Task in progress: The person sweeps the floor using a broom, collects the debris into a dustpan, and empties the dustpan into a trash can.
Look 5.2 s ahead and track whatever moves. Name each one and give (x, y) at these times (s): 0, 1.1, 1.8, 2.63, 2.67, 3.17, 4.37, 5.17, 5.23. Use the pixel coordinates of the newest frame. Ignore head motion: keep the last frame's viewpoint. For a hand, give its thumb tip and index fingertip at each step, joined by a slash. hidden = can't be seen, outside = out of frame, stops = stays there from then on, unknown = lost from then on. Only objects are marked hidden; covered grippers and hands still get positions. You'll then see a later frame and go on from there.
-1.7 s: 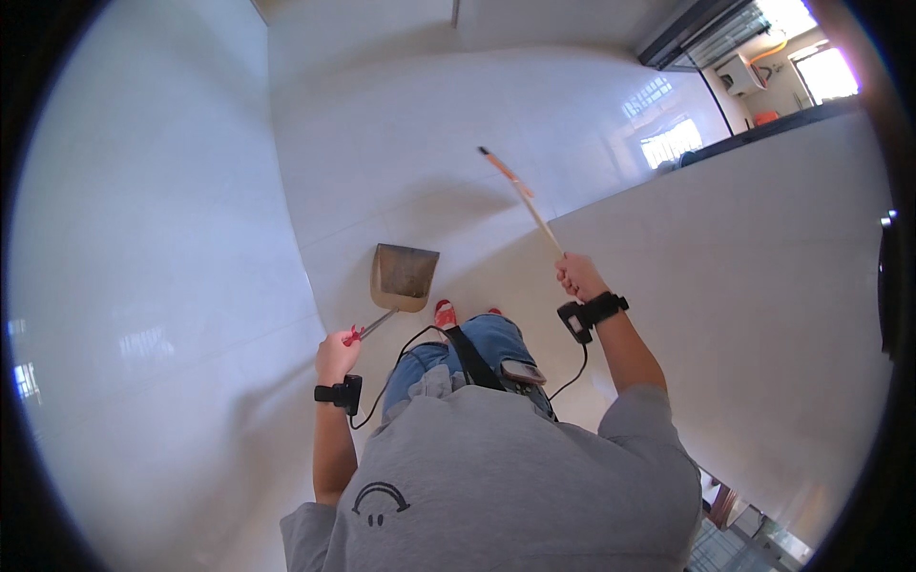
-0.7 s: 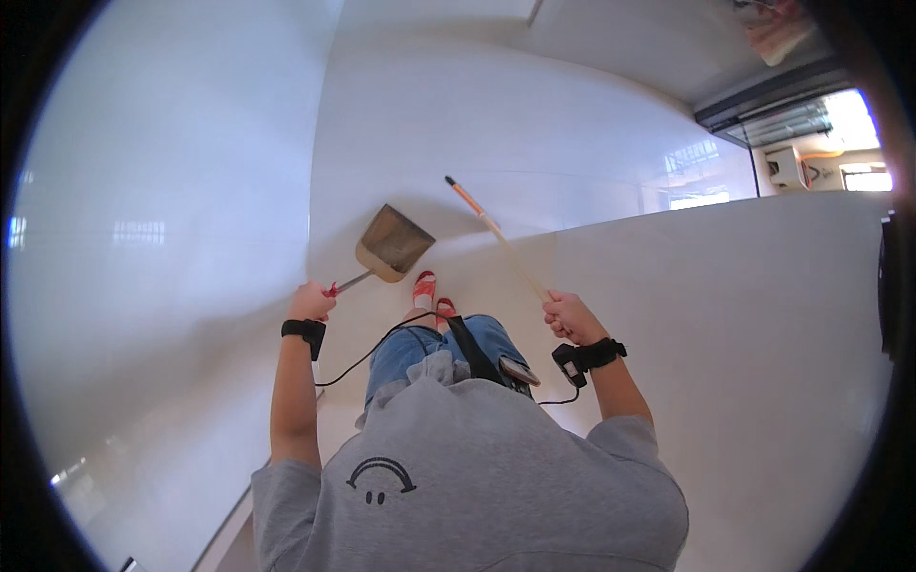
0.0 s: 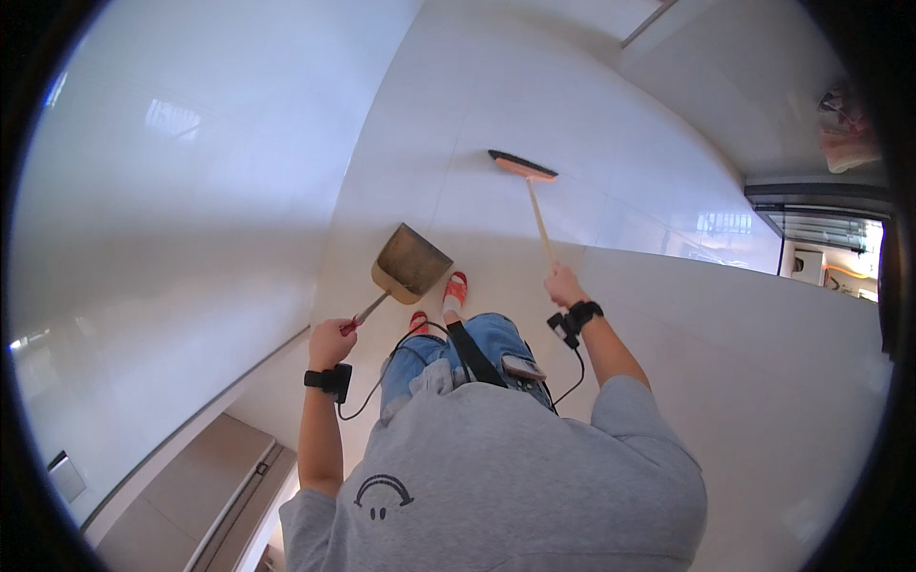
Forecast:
orange broom with long beige handle: (537, 207) (482, 165) (402, 293) (401, 264) (403, 275) (383, 238) (427, 293) (462, 298) (454, 320)
tan dustpan with red-tipped handle: (408, 266) (360, 316) (347, 330) (333, 340) (334, 342) (332, 348) (349, 340) (377, 326) (380, 330)
left hand: (354, 334)/(353, 327) (350, 383)/(351, 377) (346, 387)/(345, 381) (346, 397)/(346, 395) (346, 397)/(346, 394) (347, 394)/(346, 391) (346, 399)/(346, 392) (338, 379)/(335, 374) (340, 378)/(337, 373)
right hand: (550, 279)/(547, 273) (510, 213)/(513, 211) (509, 342)/(502, 316) (477, 316)/(474, 302) (483, 323)/(478, 304) (454, 256)/(454, 245) (517, 362)/(519, 338) (499, 370)/(499, 366) (500, 383)/(500, 379)

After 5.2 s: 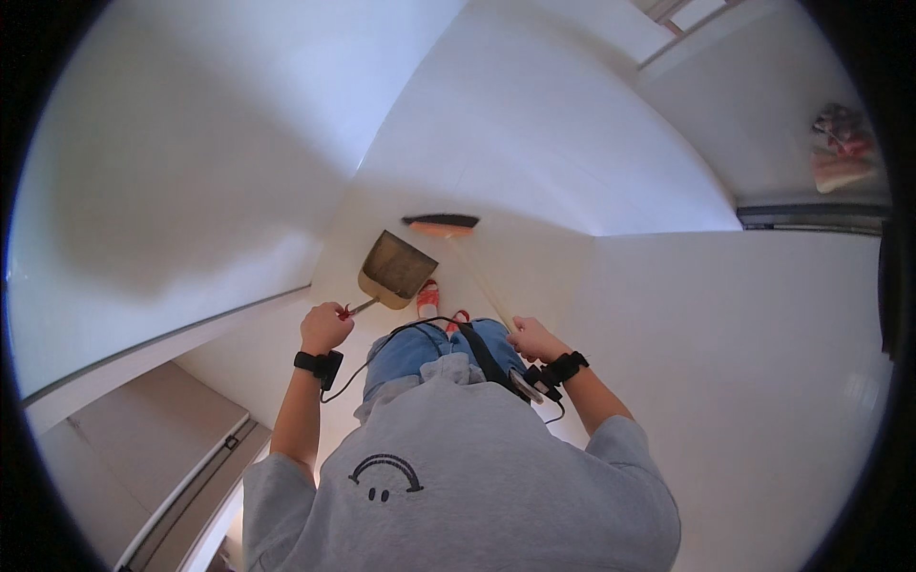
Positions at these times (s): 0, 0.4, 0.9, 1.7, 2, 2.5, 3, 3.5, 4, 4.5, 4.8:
orange broom with long beige handle: (471, 267) (504, 266) (590, 237) (481, 300) (495, 271) (536, 242) (439, 272) (479, 179) (456, 253) (445, 194) (457, 151)
tan dustpan with red-tipped handle: (395, 272) (407, 279) (407, 283) (405, 285) (401, 272) (394, 272) (389, 277) (387, 265) (383, 263) (373, 255) (373, 247)
right hand: (514, 333)/(513, 331) (569, 343)/(562, 337) (576, 282)/(580, 286) (517, 363)/(518, 364) (545, 343)/(544, 333) (529, 279)/(532, 286) (499, 309)/(508, 313) (501, 221)/(507, 225) (497, 314)/(499, 309) (514, 234)/(523, 233) (482, 210)/(485, 212)

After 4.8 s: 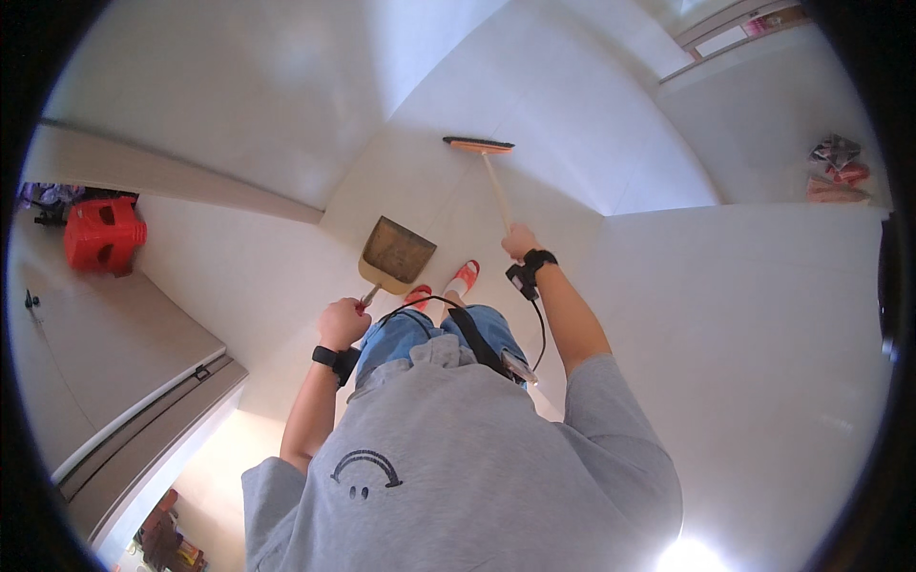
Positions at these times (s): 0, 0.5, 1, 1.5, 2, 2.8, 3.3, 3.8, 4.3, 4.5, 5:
orange broom with long beige handle: (494, 177) (471, 281) (554, 251) (538, 325) (519, 356) (487, 389) (493, 389) (411, 394) (474, 429) (464, 422) (410, 395)
tan dustpan with red-tipped handle: (395, 257) (393, 270) (413, 272) (420, 279) (413, 288) (409, 309) (395, 347) (377, 343) (375, 344) (377, 344) (369, 338)
left hand: (360, 313)/(359, 310) (358, 309)/(357, 308) (355, 311)/(354, 304) (356, 309)/(354, 303) (356, 305)/(354, 299) (352, 313)/(350, 307) (332, 343)/(336, 336) (331, 342)/(330, 339) stops
right hand: (503, 242)/(505, 242) (536, 341)/(532, 325) (560, 318)/(558, 310) (516, 398)/(528, 388) (510, 434)/(509, 431) (479, 461)/(485, 454) (458, 431)/(465, 428) (421, 473)/(419, 467) (445, 463)/(446, 465) (432, 447)/(433, 451) (416, 462)/(415, 465)

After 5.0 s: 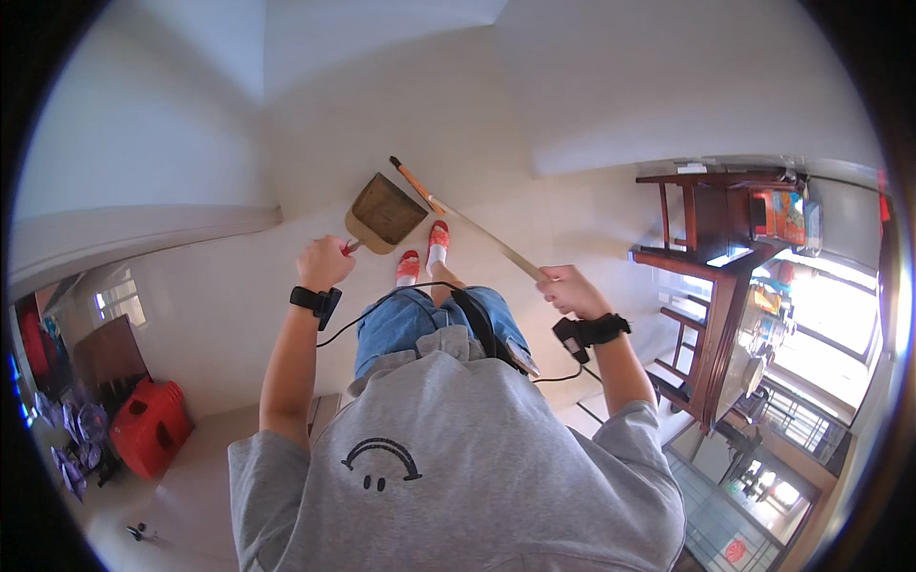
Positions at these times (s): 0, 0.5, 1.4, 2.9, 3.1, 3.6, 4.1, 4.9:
orange broom with long beige handle: (469, 223) (449, 138) (380, 148) (307, 169) (344, 216) (360, 172) (364, 149) (426, 184)
tan dustpan with red-tipped handle: (384, 216) (358, 239) (344, 265) (322, 288) (318, 288) (311, 290) (321, 281) (369, 306)
left hand: (345, 257)/(345, 255) (350, 308)/(349, 303) (355, 344)/(350, 337) (355, 356)/(351, 354) (347, 355)/(343, 352) (345, 340)/(346, 337) (346, 340)/(347, 337) (367, 375)/(364, 370)
right hand: (539, 287)/(541, 292) (488, 188)/(490, 184) (445, 180)/(445, 177) (370, 188)/(368, 181) (444, 238)/(427, 224) (454, 188)/(451, 172) (418, 191)/(416, 182) (497, 224)/(490, 209)

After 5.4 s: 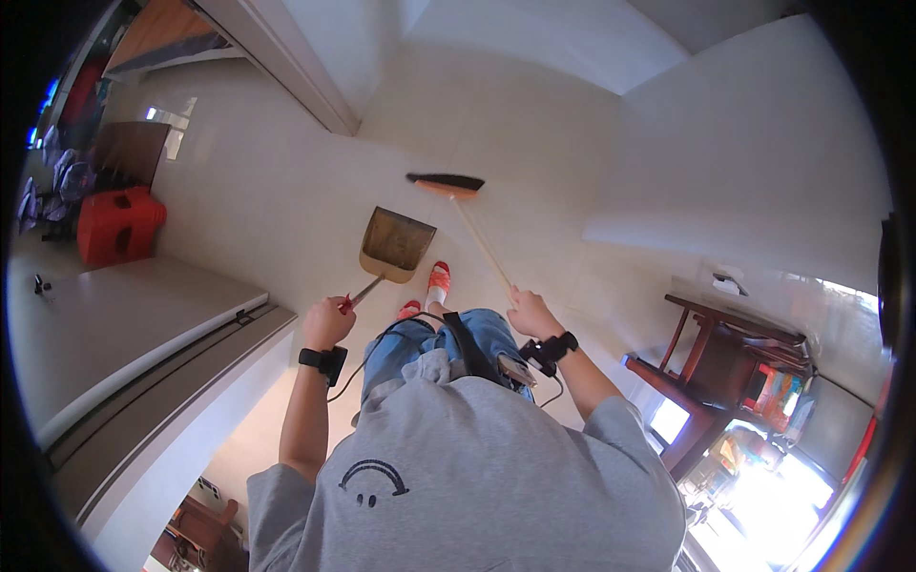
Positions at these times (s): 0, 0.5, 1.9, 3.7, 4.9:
orange broom with long beige handle: (471, 229) (446, 262) (445, 326) (470, 293) (396, 415)
tan dustpan with red-tipped handle: (395, 246) (391, 256) (401, 294) (384, 320) (378, 389)
left hand: (348, 309)/(348, 305) (350, 301)/(347, 301) (339, 317)/(336, 315) (327, 389)/(326, 379) (398, 458)/(392, 447)
right hand: (511, 309)/(513, 287) (486, 334)/(490, 322) (451, 386)/(452, 386) (478, 286)/(479, 278) (400, 412)/(403, 406)

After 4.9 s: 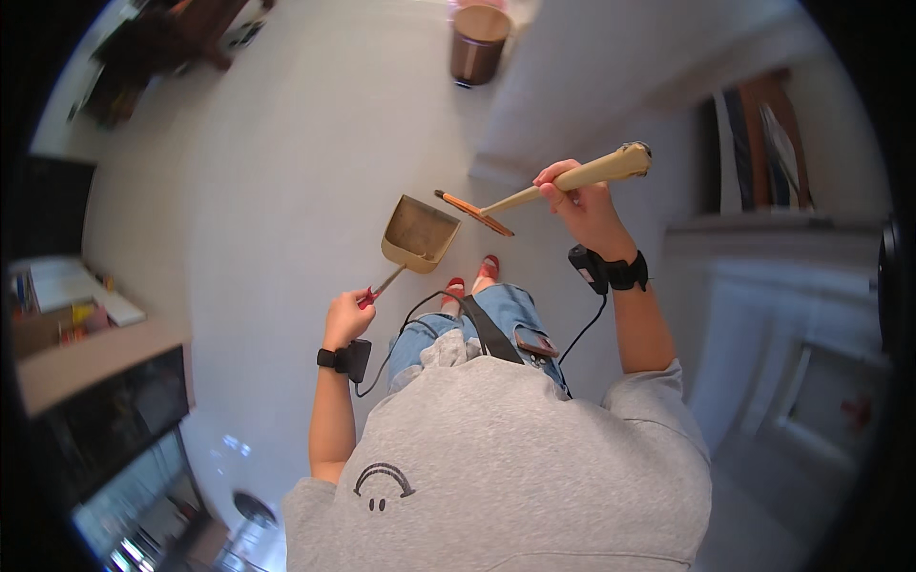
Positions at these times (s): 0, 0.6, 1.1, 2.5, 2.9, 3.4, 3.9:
orange broom with long beige handle: (530, 193) (548, 194) (559, 240) (503, 332) (507, 321) (510, 317) (533, 333)
tan dustpan with red-tipped handle: (418, 236) (410, 254) (407, 246) (413, 219) (413, 204) stops
left hand: (367, 311)/(368, 298) (370, 317)/(368, 307) (348, 294)/(348, 288) (358, 245)/(358, 242) (347, 234)/(347, 231) (339, 223)/(339, 213) (516, 269)/(522, 259)
right hand: (544, 188)/(547, 189) (559, 184)/(561, 182) (582, 225)/(584, 223) (552, 384)/(557, 377) (545, 370)/(549, 365) (551, 364)/(554, 359) (542, 416)/(547, 403)

